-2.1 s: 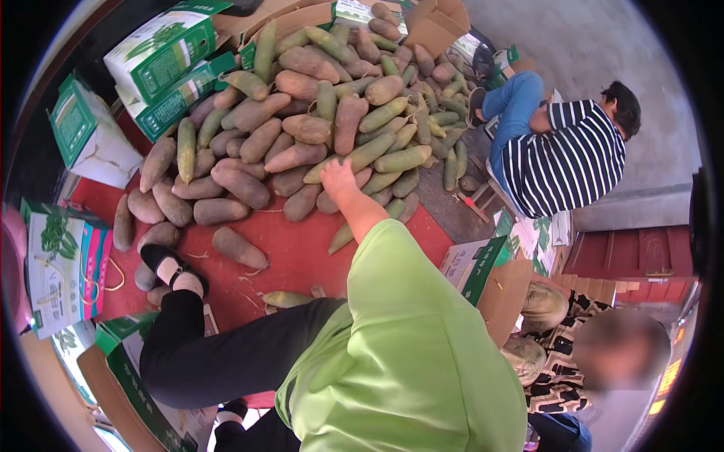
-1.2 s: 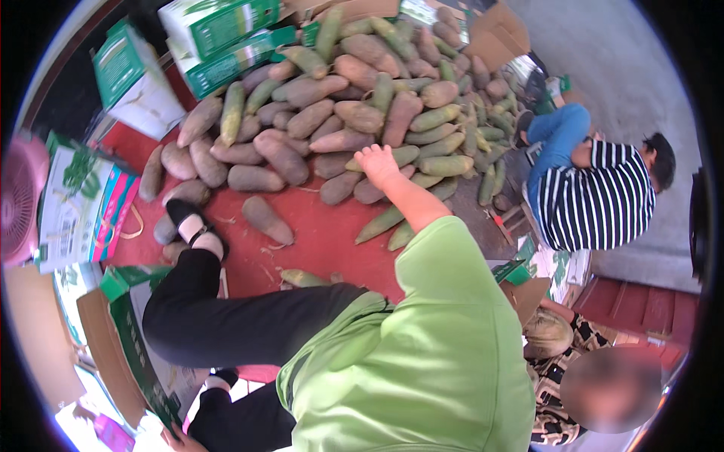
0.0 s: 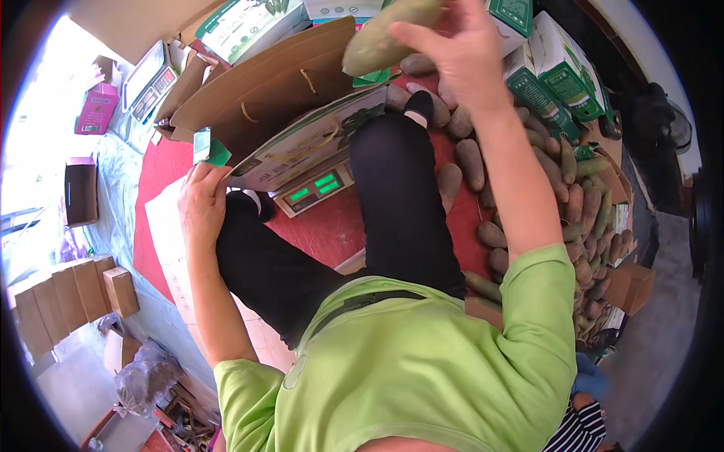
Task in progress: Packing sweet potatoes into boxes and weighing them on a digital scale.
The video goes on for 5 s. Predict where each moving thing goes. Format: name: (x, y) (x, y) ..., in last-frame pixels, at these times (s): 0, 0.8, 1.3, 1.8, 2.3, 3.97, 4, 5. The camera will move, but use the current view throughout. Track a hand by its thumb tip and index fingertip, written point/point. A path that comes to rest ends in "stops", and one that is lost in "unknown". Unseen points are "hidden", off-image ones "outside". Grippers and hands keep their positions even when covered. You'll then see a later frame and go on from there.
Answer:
plump green root vegetable: (390, 34) hidden hidden hidden (316, 108) stops
large reddish sweet potato: (449, 185) (449, 185) (449, 185) (446, 187) (449, 186) (289, 98) stops
left hand: (225, 177)/(227, 171) (219, 175)/(220, 166) (213, 179)/(214, 169) (211, 181)/(210, 172) (220, 177)/(223, 169) (221, 176)/(222, 168) stops
right hand: (395, 30)/outside (463, 147)/(463, 157) (441, 229)/(447, 224) (435, 209)/(455, 201) (436, 204)/(463, 196) (421, 58)/(427, 34) (439, 65)/(443, 45) (432, 218)/(434, 211)

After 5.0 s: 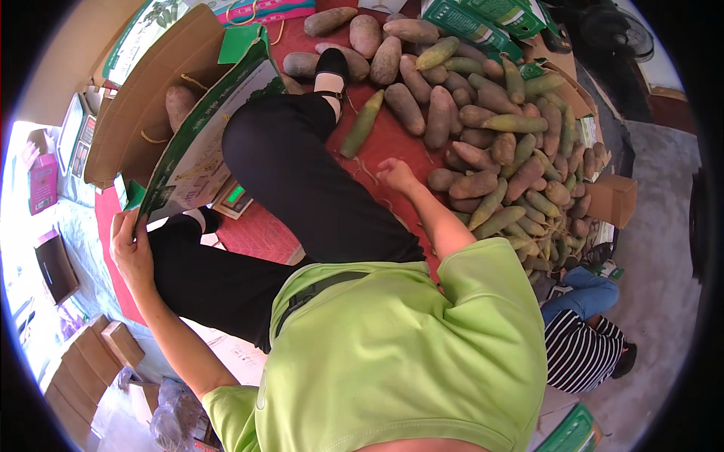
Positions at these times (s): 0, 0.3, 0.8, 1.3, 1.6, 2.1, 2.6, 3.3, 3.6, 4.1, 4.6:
slender green root vegetable: (362, 124) (362, 124) (362, 114) (361, 115) (359, 98) outside (138, 141) hidden hidden hidden hidden
green and white cardboard box: (187, 124) (185, 120) (191, 124) (183, 125) (178, 127) (172, 137) (171, 145) (187, 126) (189, 119) (187, 121) (184, 144)
left hand: (139, 218)/(136, 208) (142, 220)/(139, 210) (144, 225)/(143, 213) (147, 223)/(145, 213) (146, 219)/(146, 210) (146, 217)/(146, 208) (148, 215)/(147, 208) (137, 212)/(130, 200) (132, 214)/(122, 199) (130, 215)/(120, 201) (140, 210)/(127, 200)
right hand: (378, 175)/(379, 168) (373, 154)/(377, 149) (361, 126)/(385, 120) (367, 142)/(373, 135) (377, 128)/(384, 111) outside (195, 89)/(167, 63) (381, 174)/(381, 167) (403, 182)/(404, 176) (461, 194)/(459, 189) (479, 214)/(475, 212)

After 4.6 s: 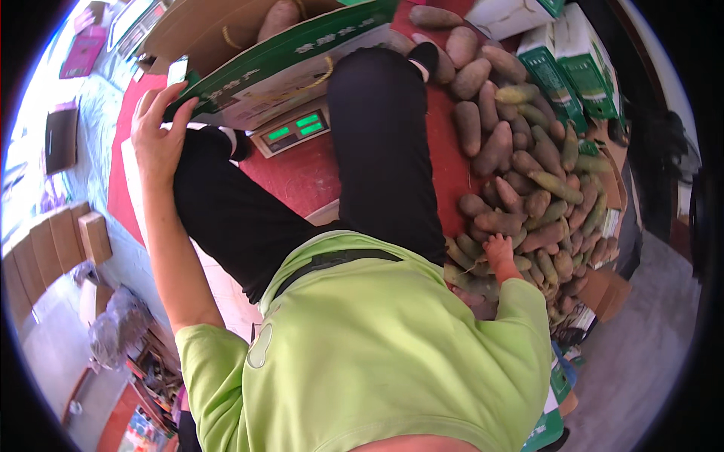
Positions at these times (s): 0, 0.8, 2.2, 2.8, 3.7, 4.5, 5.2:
large reddish sweet potato: (279, 20) (279, 20) (279, 20) (279, 20) (274, 36) (286, 34) (286, 34)
greenish-brown sweet potato: (498, 223) (502, 181) (401, 153) (401, 153) hidden hidden hidden
green and white cardboard box: (271, 56) (255, 62) (280, 45) (275, 44) (249, 39) (272, 40) (279, 44)
left hand: (191, 99)/(183, 84) (186, 99)/(182, 87) (176, 107)/(176, 96) (185, 106)/(179, 93) (197, 107)/(186, 99) (179, 109)/(175, 100) (189, 97)/(184, 90)
right hand: (490, 250)/(487, 247) (518, 177)/(524, 166) (421, 178)/(425, 171) (412, 162)/(418, 155) (284, 19)/(277, 5) (451, 56)/(448, 50) (404, 161)/(415, 146)

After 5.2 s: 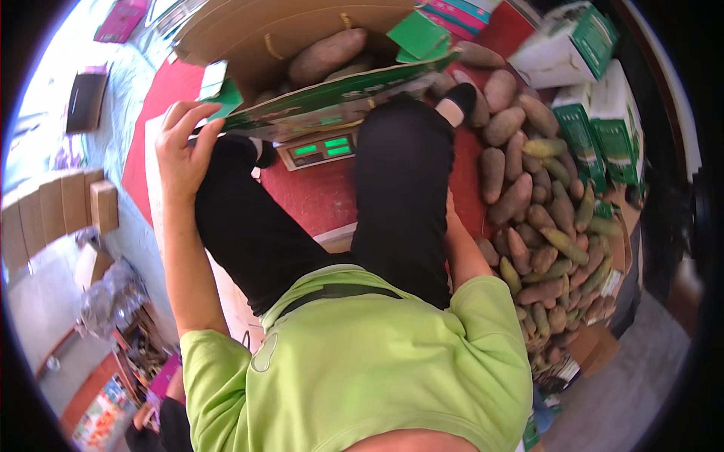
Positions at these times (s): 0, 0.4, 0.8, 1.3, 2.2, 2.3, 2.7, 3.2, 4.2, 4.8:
greenish-brown sweet potato: hidden hidden hidden (496, 131) (289, 82) (251, 86) stops
long brown sweet potato: (494, 282) (494, 282) (494, 282) (494, 282) (494, 282) (494, 282) (494, 282) (494, 282) (503, 239) (506, 241)
green and white cardboard box: (317, 73) (298, 77) (287, 76) (277, 78) (282, 80) (290, 79) (314, 68) (319, 68) (311, 85) (299, 84)
left hand: (218, 116)/(213, 106) (219, 123)/(210, 113) (221, 123)/(209, 112) (221, 122)/(212, 115) (216, 124)/(211, 116) (213, 123)/(208, 118) (207, 119)/(209, 112) (201, 116)/(204, 110) (211, 120)/(208, 112) (218, 119)/(212, 111)
right hand: (420, 194)/(432, 180) (425, 200)/(436, 184) (437, 202)/(450, 186) (482, 147)/(510, 119) (298, 58)/(289, 3) (352, 41)/outside (453, 180)/(456, 172) (449, 234)/(454, 228) (501, 232)/(510, 232) (508, 247)/(520, 235)

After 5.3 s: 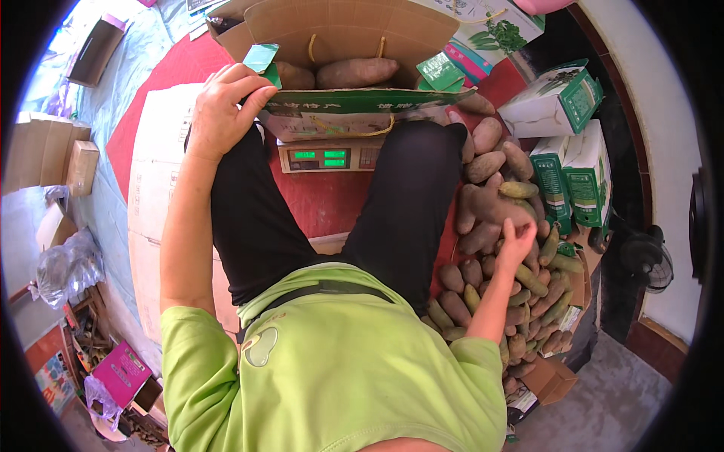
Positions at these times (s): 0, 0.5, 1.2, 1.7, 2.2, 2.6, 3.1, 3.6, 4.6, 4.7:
long brown sweet potato: (500, 210) (514, 61) (341, 80) (341, 80) (341, 80) (341, 80) (341, 80) (333, 81) (319, 68) (322, 59)
green and white cardboard box: (345, 79) (347, 80) (349, 82) (350, 87) (350, 86) (353, 83) (352, 82) (337, 72) (329, 69) (332, 68)
right hand: (508, 220)/(524, 212) (551, 80)/(567, 62) (496, 121)/(495, 112) (419, 243)/(421, 238) (417, 238)/(417, 235) (467, 187)/(463, 181) (494, 85)/(491, 77) (366, 78)/(349, 51) (355, 90)/(343, 59) (356, 83)/(346, 51)

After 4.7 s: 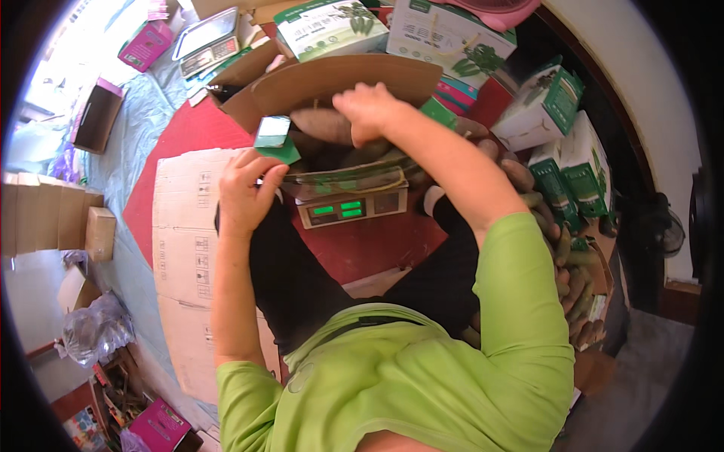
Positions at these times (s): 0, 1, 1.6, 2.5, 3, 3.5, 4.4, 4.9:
large reddish sweet potato: (384, 128) (384, 128) (384, 128) (351, 130) (358, 131) (355, 135) (506, 91) hidden
long brown sweet potato: (329, 125) (506, 246) hidden hidden hidden hidden hidden hidden
green and white cardboard box: (343, 138) (361, 145) (356, 145) (340, 129) (338, 131) (343, 133) (358, 140) (365, 145)
left hand: (285, 167)/(278, 168) (274, 162)/(270, 161) (274, 161)/(268, 159) (290, 185)/(276, 179) (292, 184)/(276, 176) (292, 183)/(279, 176) (282, 163)/(276, 157) (273, 159)/(270, 154)
right hand: (362, 141)/(347, 111) (486, 258)/(496, 259) (496, 161)/(496, 154) (376, 132)/(371, 125) (373, 131)/(389, 122) (371, 143)/(385, 123) (541, 104)/(542, 98) (507, 249)/(512, 254)

